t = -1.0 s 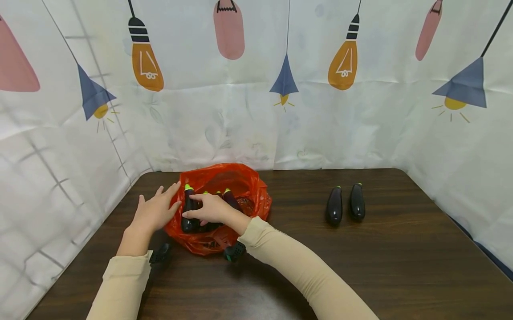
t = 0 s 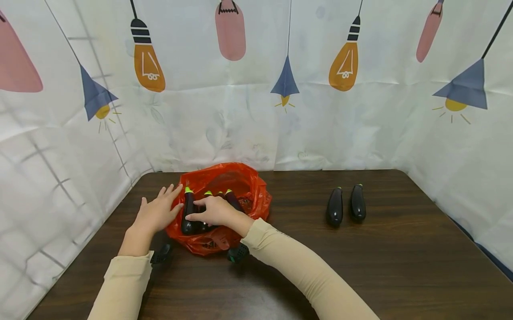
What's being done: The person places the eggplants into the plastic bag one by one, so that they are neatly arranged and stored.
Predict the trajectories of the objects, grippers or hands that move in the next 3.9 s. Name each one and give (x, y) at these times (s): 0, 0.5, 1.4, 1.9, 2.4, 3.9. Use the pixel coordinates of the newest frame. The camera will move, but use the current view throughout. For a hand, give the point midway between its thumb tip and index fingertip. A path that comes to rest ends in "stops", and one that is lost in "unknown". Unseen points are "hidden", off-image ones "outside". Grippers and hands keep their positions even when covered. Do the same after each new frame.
right hand: (178, 211) (182, 219) (181, 222) (183, 221) (189, 224) (284, 192)

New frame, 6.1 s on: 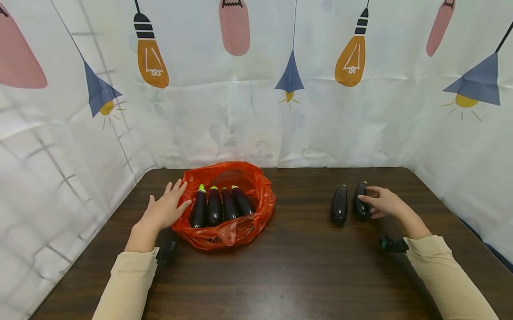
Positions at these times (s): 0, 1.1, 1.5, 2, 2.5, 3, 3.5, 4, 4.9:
dark purple eggplant with green stem: (362, 200) (365, 194) (359, 188) (347, 184) (325, 183) (303, 185) (288, 184) (273, 184) (248, 187)
right hand: (359, 193) (362, 186) (354, 181) (341, 176) (318, 177) (296, 179) (279, 178) (264, 178) (238, 181)

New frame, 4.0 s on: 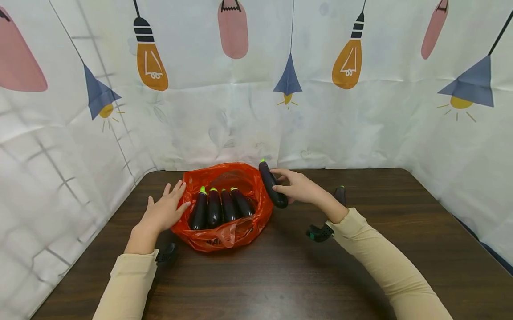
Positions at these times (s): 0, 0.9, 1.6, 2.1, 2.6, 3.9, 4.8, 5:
dark purple eggplant with green stem: (273, 185) (248, 188) (242, 191) (240, 191) (245, 192) (251, 194) stops
right hand: (263, 180) (237, 183) (230, 184) (228, 185) (233, 187) (242, 194) (244, 200) (243, 200)

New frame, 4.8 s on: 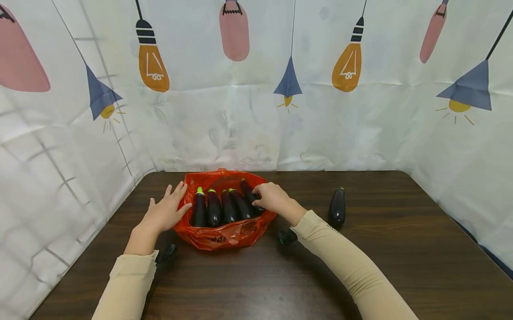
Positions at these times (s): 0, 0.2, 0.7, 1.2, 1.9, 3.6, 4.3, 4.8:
right hand: (244, 201) (243, 201) (245, 194) (244, 192) (257, 194) (335, 193) (338, 200) (330, 199)

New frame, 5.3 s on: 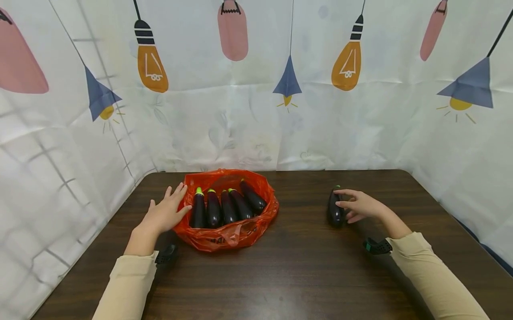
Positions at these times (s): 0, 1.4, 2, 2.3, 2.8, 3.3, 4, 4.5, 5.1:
dark purple eggplant with green stem: (335, 207) (318, 188) (302, 188) (291, 189) (267, 190) (251, 191) (230, 197) (215, 202) (210, 203)
right hand: (331, 199) (314, 186) (297, 186) (284, 187) (258, 186) (242, 187) (222, 192) (205, 196) (198, 197)

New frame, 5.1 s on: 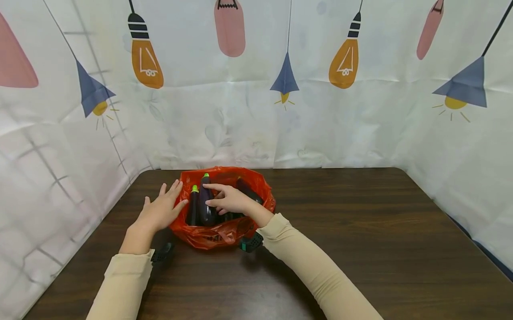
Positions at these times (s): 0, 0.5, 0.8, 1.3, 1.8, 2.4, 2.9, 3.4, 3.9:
right hand: (195, 195) (189, 198) (190, 197) (189, 200) (190, 199) (202, 194) (220, 194) (247, 191) (289, 187)

